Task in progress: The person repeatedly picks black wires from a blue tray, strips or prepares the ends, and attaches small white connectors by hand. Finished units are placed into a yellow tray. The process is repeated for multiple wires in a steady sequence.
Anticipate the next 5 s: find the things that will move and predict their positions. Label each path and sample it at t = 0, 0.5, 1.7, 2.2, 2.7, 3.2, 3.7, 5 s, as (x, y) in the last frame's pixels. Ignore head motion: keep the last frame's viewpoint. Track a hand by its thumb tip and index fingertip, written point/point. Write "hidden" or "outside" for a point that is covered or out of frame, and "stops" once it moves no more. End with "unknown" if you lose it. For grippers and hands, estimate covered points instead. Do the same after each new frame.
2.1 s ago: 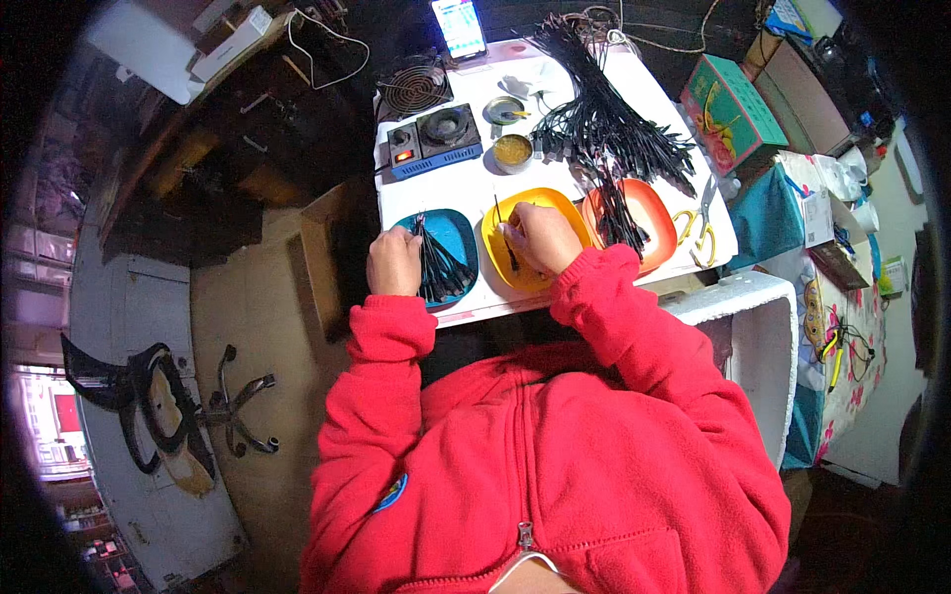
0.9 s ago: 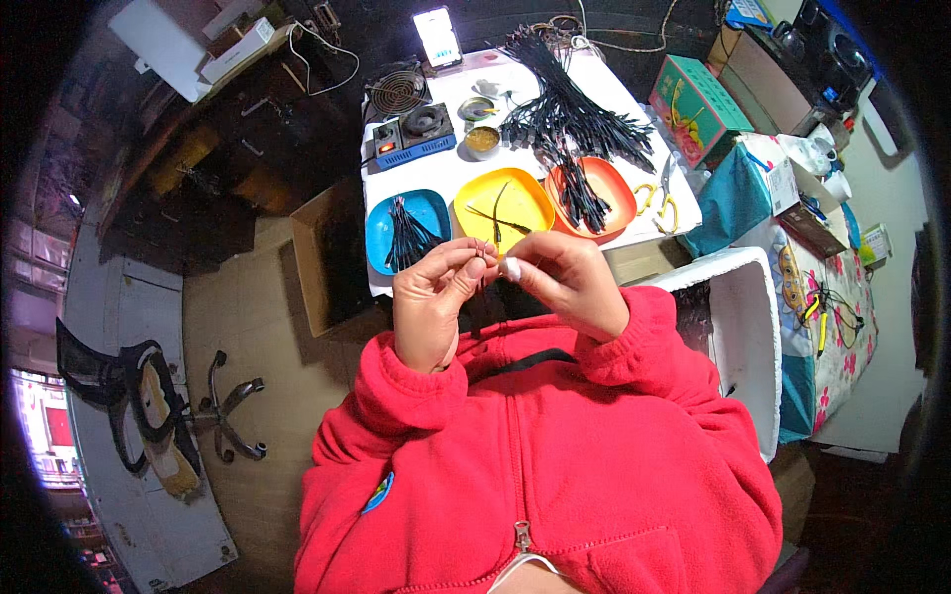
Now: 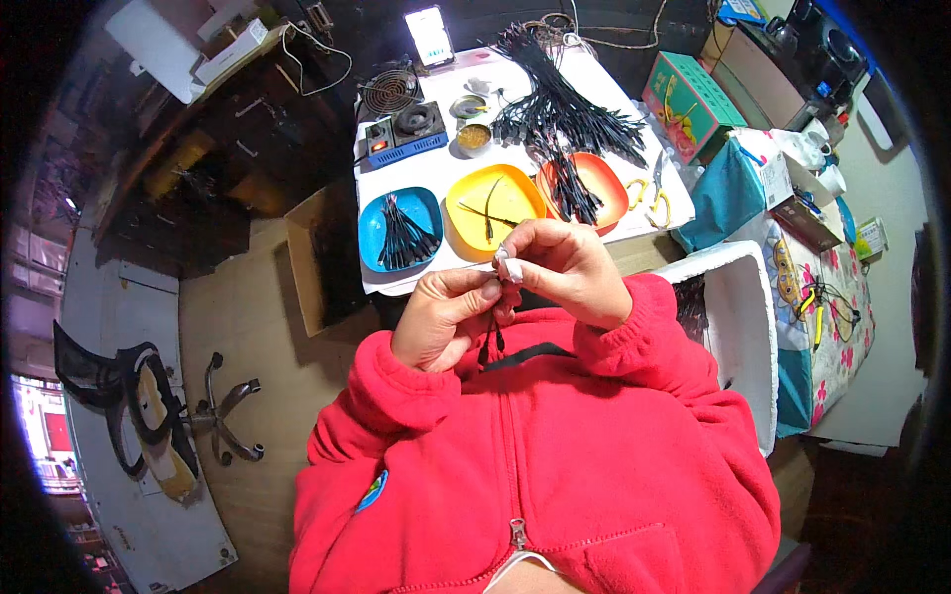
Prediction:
short black cable with plug: (489, 321) (502, 292) (501, 256) (500, 298) (496, 304) (487, 269) (476, 251) (450, 272)
short black cable with plug: (496, 312) (508, 288) (509, 248) (509, 298) (502, 301) (491, 267) (481, 248) (471, 260)
long black USB cable: hidden hidden hidden hidden hidden (568, 139) (599, 88) (541, 238)
left hand: (489, 289)/(505, 273) (505, 293)/(512, 279) (485, 222)/(499, 212) (500, 263)/(514, 254) (509, 266)/(523, 264) (493, 246)/(504, 251) (477, 224)/(490, 231) (458, 238)/(478, 244)
right hand: (511, 266)/(502, 256) (511, 267)/(500, 258) (521, 262)/(537, 257) (528, 241)/(522, 228) (530, 248)/(524, 247) (566, 144)/(571, 147) (612, 110)/(618, 115) (539, 224)/(524, 202)

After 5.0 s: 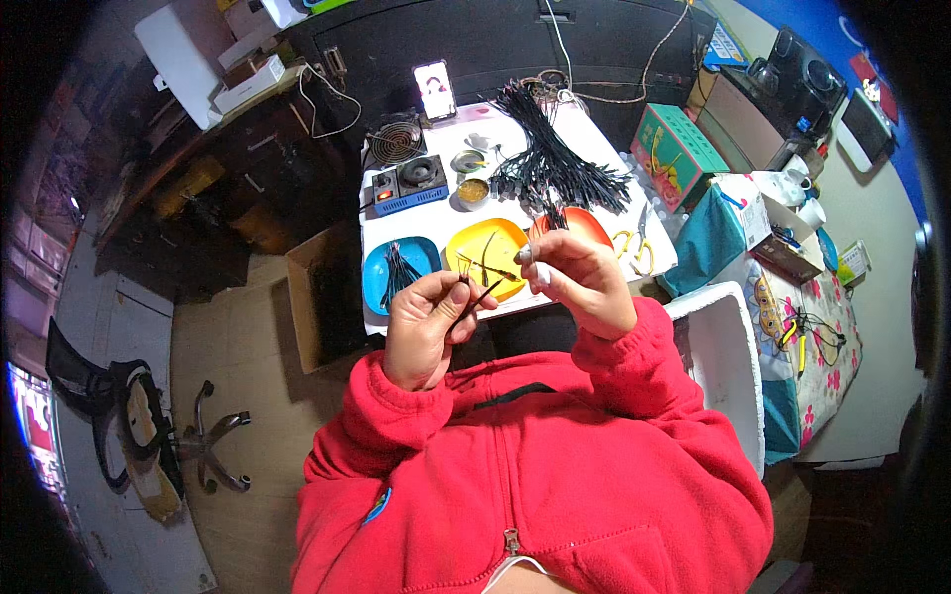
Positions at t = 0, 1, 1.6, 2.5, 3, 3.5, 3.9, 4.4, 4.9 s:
short black cable with plug: (453, 315) (481, 308) (494, 330) (485, 333) (480, 335) (475, 358) (459, 335) hidden hidden
short black cable with plug: (473, 304) (491, 295) (500, 327) (490, 330) (484, 335) (479, 358) (462, 333) hidden hidden
long black USB cable: (535, 285) (527, 290) (514, 308) (506, 314) (521, 307) hidden hidden hidden hidden
left hand: (462, 284)/(479, 290) (494, 296)/(494, 278) (499, 306)/(513, 301) (506, 303)/(517, 306) (497, 315)/(507, 321) (500, 340)/(509, 345) (500, 336)/(506, 319) (502, 331)/(504, 318) (491, 349)/(501, 349)
right hand: (533, 273)/(520, 254) (520, 282)/(519, 275) (529, 293)/(519, 284) (513, 287)/(513, 275) (542, 267)/(549, 280) (529, 339)/(523, 319) (525, 318)/(520, 330) (522, 318)/(523, 316) (517, 350)/(515, 333)

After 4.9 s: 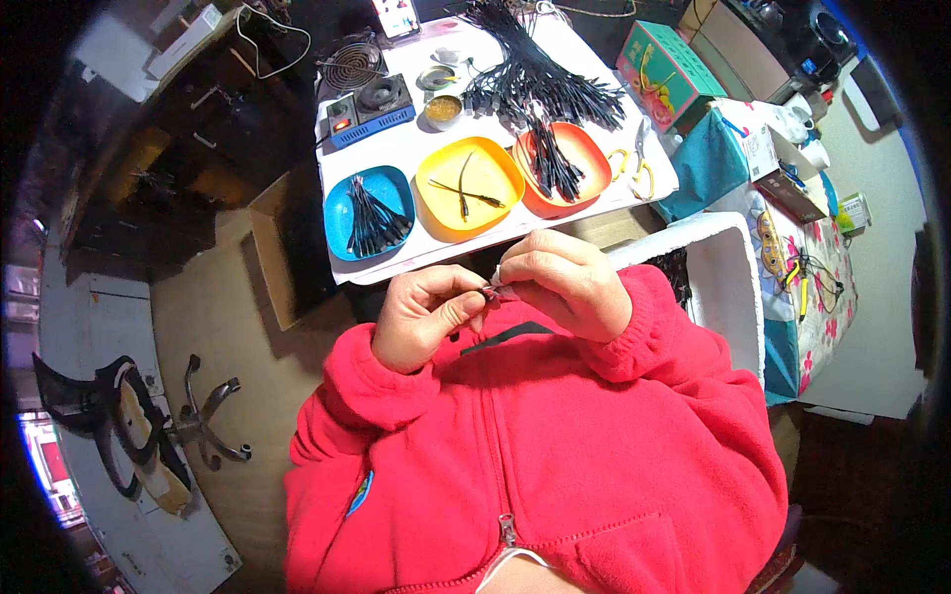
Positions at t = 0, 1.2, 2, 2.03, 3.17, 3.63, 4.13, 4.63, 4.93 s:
long black USB cable: hidden hidden hidden hidden (416, 225) (403, 260) (407, 251) (393, 257) (385, 272)
left hand: (479, 298)/(491, 296) (483, 287)/(487, 277) (478, 294)/(496, 290) (477, 295)/(498, 294) (431, 132)/(429, 131) (429, 113)/(429, 110) (433, 111)/(429, 109) (357, 97)/(353, 92) (363, 105)/(361, 99)
right hand: (510, 297)/(507, 278) (512, 276)/(502, 266) (516, 294)/(512, 275) (517, 297)/(513, 277) (519, 219)/(507, 196) (505, 234)/(494, 228) (506, 238)/(493, 231) (506, 243)/(496, 242) (508, 244)/(496, 242)

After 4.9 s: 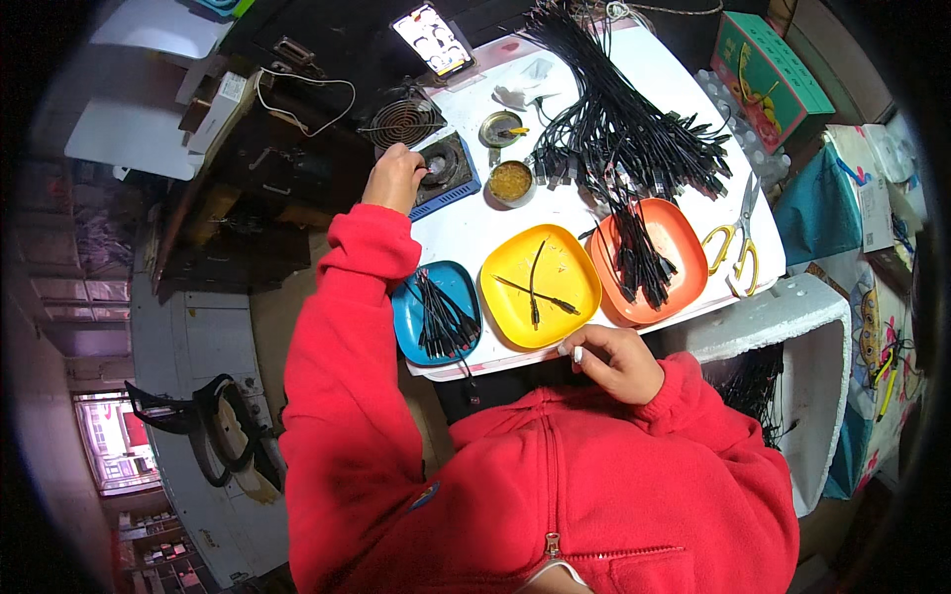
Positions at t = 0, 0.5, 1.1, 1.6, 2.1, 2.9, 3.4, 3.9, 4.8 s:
long black USB cable: (461, 356) (450, 354) (437, 431) (773, 557) hidden hidden hidden hidden hidden
short curved black cable with plug: (532, 284) (532, 284) (532, 284) (532, 284) (532, 284) (532, 284) (535, 275) (526, 333) (509, 445)
short black cable with plug: hidden hidden hidden hidden hidden (434, 304) (414, 339) (462, 374) (501, 429)
left hand: (422, 171)/(419, 164) (422, 162)/(423, 161) (418, 343)/(426, 324) (487, 519)/(502, 502) (501, 532)/(520, 529) (433, 283)/(424, 290) (396, 308)/(403, 307) (449, 341)/(461, 334) (502, 414)/(511, 401)
right hand: (580, 355)/(568, 352) (583, 355)/(569, 350) (491, 412)/(477, 369) (833, 551)/(817, 529) (746, 373)/(760, 369) (581, 310)/(589, 305) (535, 282)/(556, 278) (538, 334)/(540, 330) (525, 412)/(522, 396)

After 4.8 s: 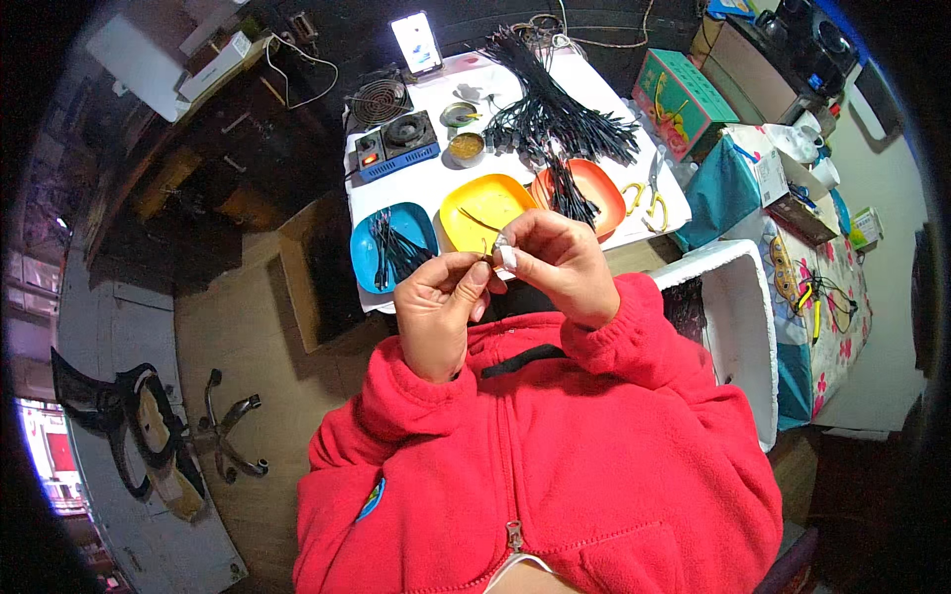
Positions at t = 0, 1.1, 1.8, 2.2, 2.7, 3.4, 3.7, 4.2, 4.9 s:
short curved black cable with plug: (496, 279) (573, 218) hidden hidden hidden hidden hidden hidden hidden
short black cable with plug: (487, 226) (487, 226) (487, 226) (487, 226) (486, 222) (452, 267) (448, 283) (449, 292) (456, 296)
short black cable with plug: hidden hidden hidden (383, 260) (409, 274) (438, 278) (443, 289) (444, 300) (455, 311)
left hand: (483, 267)/(488, 257) (408, 253)/(422, 249) (356, 226)/(359, 222) (374, 239)/(372, 231) (405, 238)/(412, 239) (421, 249)/(425, 237) (437, 260)/(441, 252) (444, 268)/(448, 263) (450, 271)/(455, 269)
right hand: (505, 257)/(499, 247) (614, 211)/(614, 201) (707, 184)/(706, 174) (543, 211)/(542, 207) (487, 217)/(491, 216) (461, 260)/(458, 259) (457, 276)/(456, 273) (467, 258)/(465, 250) (482, 256)/(469, 250)

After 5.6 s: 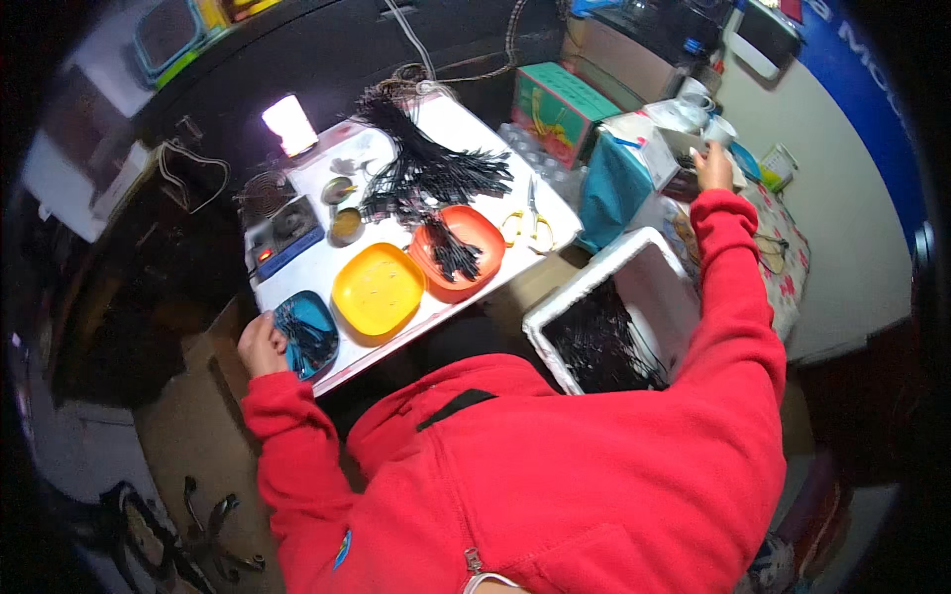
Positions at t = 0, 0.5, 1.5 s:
left hand: (267, 313)/(267, 313) (269, 362)/(263, 349) (342, 414)/(335, 412)
right hand: (695, 146)/(703, 139) (457, 196)/(447, 184) (311, 93)/(305, 91)

